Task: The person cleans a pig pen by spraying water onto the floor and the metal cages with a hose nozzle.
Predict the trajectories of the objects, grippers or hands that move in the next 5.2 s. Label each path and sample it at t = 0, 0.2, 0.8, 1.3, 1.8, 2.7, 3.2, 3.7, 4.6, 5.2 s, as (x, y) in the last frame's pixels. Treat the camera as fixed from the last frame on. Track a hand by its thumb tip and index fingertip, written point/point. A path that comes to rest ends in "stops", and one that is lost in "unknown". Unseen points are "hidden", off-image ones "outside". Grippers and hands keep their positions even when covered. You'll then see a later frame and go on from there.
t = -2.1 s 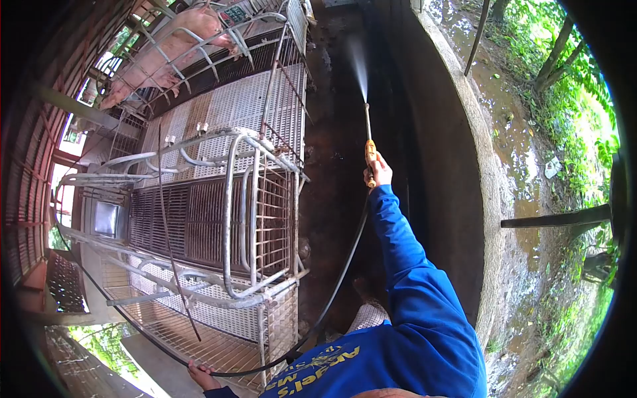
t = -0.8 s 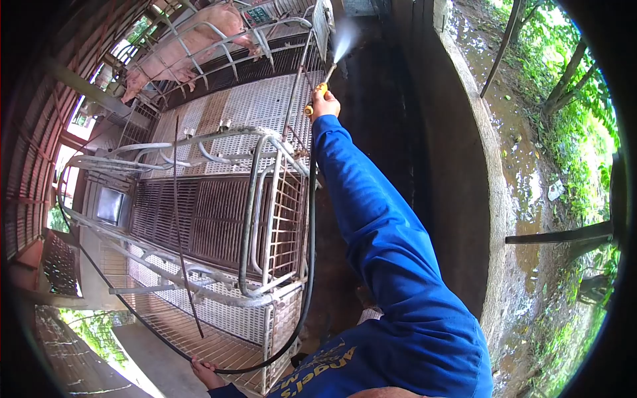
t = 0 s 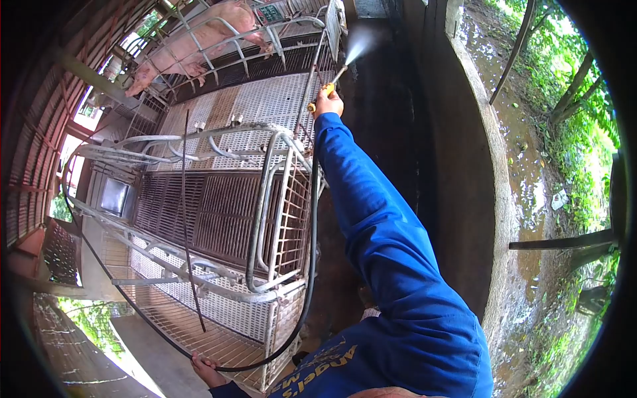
orange spray gun with metal lance: (329, 89) (330, 88) (341, 94) (364, 108) (399, 151) (422, 136) (431, 135) (435, 125) (457, 199) (437, 294)
black hose: (244, 368) (242, 367) (239, 366) (239, 365) (240, 368) (253, 357) (259, 354) (259, 356) (242, 377) outside
left hand: (193, 357)/(197, 354) (193, 358)/(198, 355) (194, 357)/(199, 355) (194, 358)/(199, 356) (195, 357)/(201, 356) (195, 347)/(201, 345) (196, 344)/(201, 343) (193, 346)/(199, 345) (198, 354)/(205, 354) (190, 375)/(197, 377)
right hand: (322, 89)/(323, 89) (322, 89)/(323, 89) (334, 95)/(334, 96) (358, 112)/(359, 110) (399, 157)/(399, 151) (426, 145)/(423, 138) (435, 145)/(432, 138) (435, 141)/(436, 131) (461, 214)/(459, 205) (436, 311)/(439, 297)

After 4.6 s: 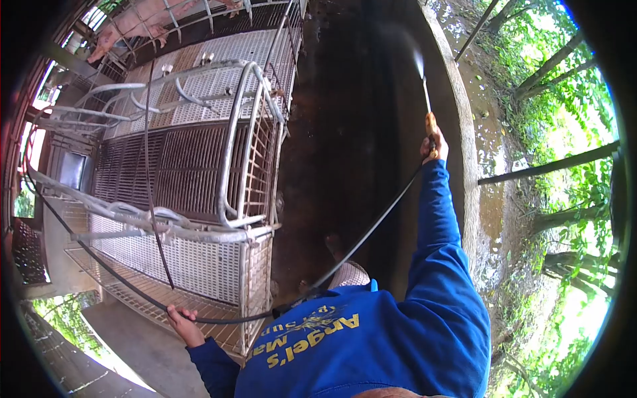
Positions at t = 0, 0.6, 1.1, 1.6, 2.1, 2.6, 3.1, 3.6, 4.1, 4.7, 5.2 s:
orange spray gun with metal lance: (430, 120) (421, 207) (387, 246) (372, 312) (353, 347) (347, 377) (354, 381) (349, 380) (341, 378) (350, 388) (336, 383)
black hose: (224, 321) (207, 367) (207, 391) outside outside outside outside outside outside stops
left hand: (168, 307)/(176, 307) (164, 341)/(171, 342) (159, 364)/(167, 368) (158, 375)/(162, 374) (154, 379)/(157, 378) (154, 378)/(157, 377) (153, 380)/(157, 379) (152, 383)/(155, 381) (149, 387)/(153, 386) stops
right hand: (435, 133)/(431, 126) (423, 226)/(423, 213) (384, 257)/(385, 246) (368, 319)/(372, 309) (350, 358)/(357, 348) (343, 391)/(350, 378) (353, 394)/(356, 382) (349, 392)/(351, 381) (344, 388)/(343, 379) (354, 394)/(351, 392) (340, 392)/(339, 383)

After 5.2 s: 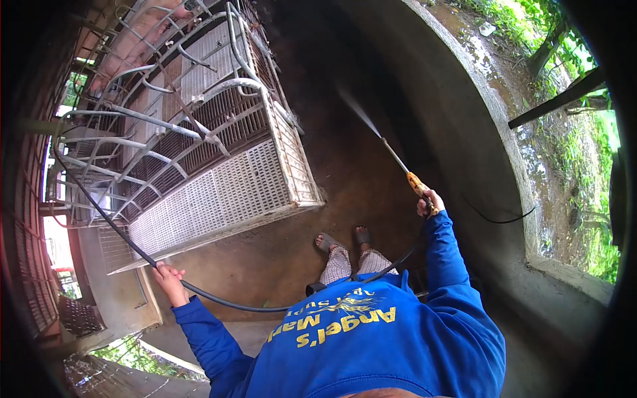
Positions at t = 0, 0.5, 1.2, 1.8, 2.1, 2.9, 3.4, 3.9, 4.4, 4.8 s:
orange spray gun with metal lance: (414, 181) (379, 177) (247, 193) (183, 242) (192, 237) (174, 262) (177, 268) (157, 273) (153, 266) (147, 259)
black hose: (199, 292) (188, 308) (141, 321) (147, 323) (149, 321) (138, 330) stops
left hand: (158, 262)/(166, 264) (154, 281)/(161, 279) (153, 319)/(156, 319) (153, 323)/(155, 322) (154, 321)/(156, 320) (139, 334)/(142, 335) stops
right hand: (426, 191)/(418, 184) (395, 187)/(386, 177) (256, 211)/(260, 190) (185, 257)/(190, 239) (194, 249)/(199, 236) (174, 274)/(179, 262) (176, 278)/(181, 268) (159, 286)/(163, 273) (155, 277)/(158, 265) (147, 264)/(150, 256)

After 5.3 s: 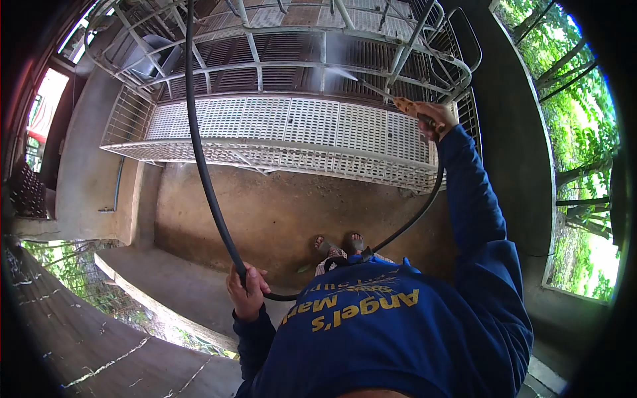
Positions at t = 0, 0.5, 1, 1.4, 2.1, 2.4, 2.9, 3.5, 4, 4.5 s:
orange spray gun with metal lance: (403, 104) (413, 61) (395, 53) (394, 52) (382, 61) (384, 91) (357, 127) (428, 146) (468, 149) (465, 167)
black hose: (237, 261) (237, 264) (242, 260) (236, 259) (232, 255) (226, 260) (230, 264) (252, 256) stops
left hand: (250, 267)/(252, 271) (253, 267)/(254, 268) (254, 263)/(259, 265) (247, 263)/(252, 263) (244, 259)/(249, 260) (239, 266)/(239, 267) (244, 270)/(245, 272) (265, 263)/(268, 267) stops
right hand: (420, 105)/(415, 105) (418, 51)/(420, 63) (396, 41)/(398, 50) (390, 49)/(396, 54) (385, 53)/(387, 61) (394, 86)/(389, 92) (370, 134)/(365, 130) (441, 150)/(436, 152) (474, 151)/(468, 151) (475, 171)/(470, 166)

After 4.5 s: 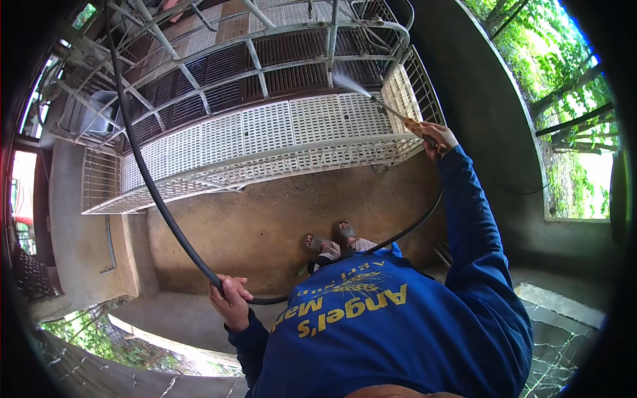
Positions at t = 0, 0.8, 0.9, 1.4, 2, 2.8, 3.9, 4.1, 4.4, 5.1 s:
orange spray gun with metal lance: (413, 126) (417, 135) (429, 131) (421, 135) (527, 161) (499, 138) (466, 161) (460, 153) (456, 141) (452, 115)
black hose: (211, 276) (212, 277) (211, 282) (214, 285) (364, 262) (460, 150) (477, 161) (470, 160) (465, 154) (465, 145)
left hand: (224, 278)/(232, 281) (227, 280)/(233, 283) (225, 284)/(231, 287) (226, 286)/(233, 286) (296, 238)/(305, 240) (417, 125)/(420, 140) (413, 105)/(415, 115) (408, 105)/(411, 114) (409, 103)/(414, 113) (417, 105)/(422, 113)
right hand: (425, 127)/(420, 124) (431, 139)/(425, 136) (433, 136)/(428, 133) (432, 138)/(427, 134) (542, 175)/(531, 165) (508, 141)/(505, 142) (473, 166)/(466, 164) (466, 159)/(460, 156) (462, 147)/(456, 144) (457, 119)/(451, 117)

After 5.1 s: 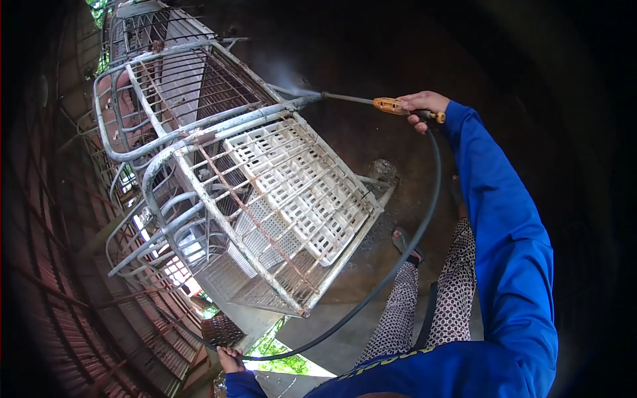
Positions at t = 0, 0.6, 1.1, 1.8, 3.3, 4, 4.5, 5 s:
orange spray gun with metal lance: (388, 104) (385, 130) (376, 124) (363, 114) (346, 100) (333, 76) stops
black hose: (328, 332) (336, 324) (332, 319) (340, 301) (346, 282) (347, 264) stops
left hand: (217, 347)/(224, 350) (222, 345)/(229, 346) (224, 345)/(231, 347) (221, 338)/(229, 340) (220, 331)/(227, 332) (218, 324)/(227, 325) stops
right hand: (405, 106)/(394, 102) (400, 138)/(391, 128) (389, 132)/(380, 123) (375, 120)/(368, 112) (356, 112)/(350, 99) (342, 84)/(337, 75) stops

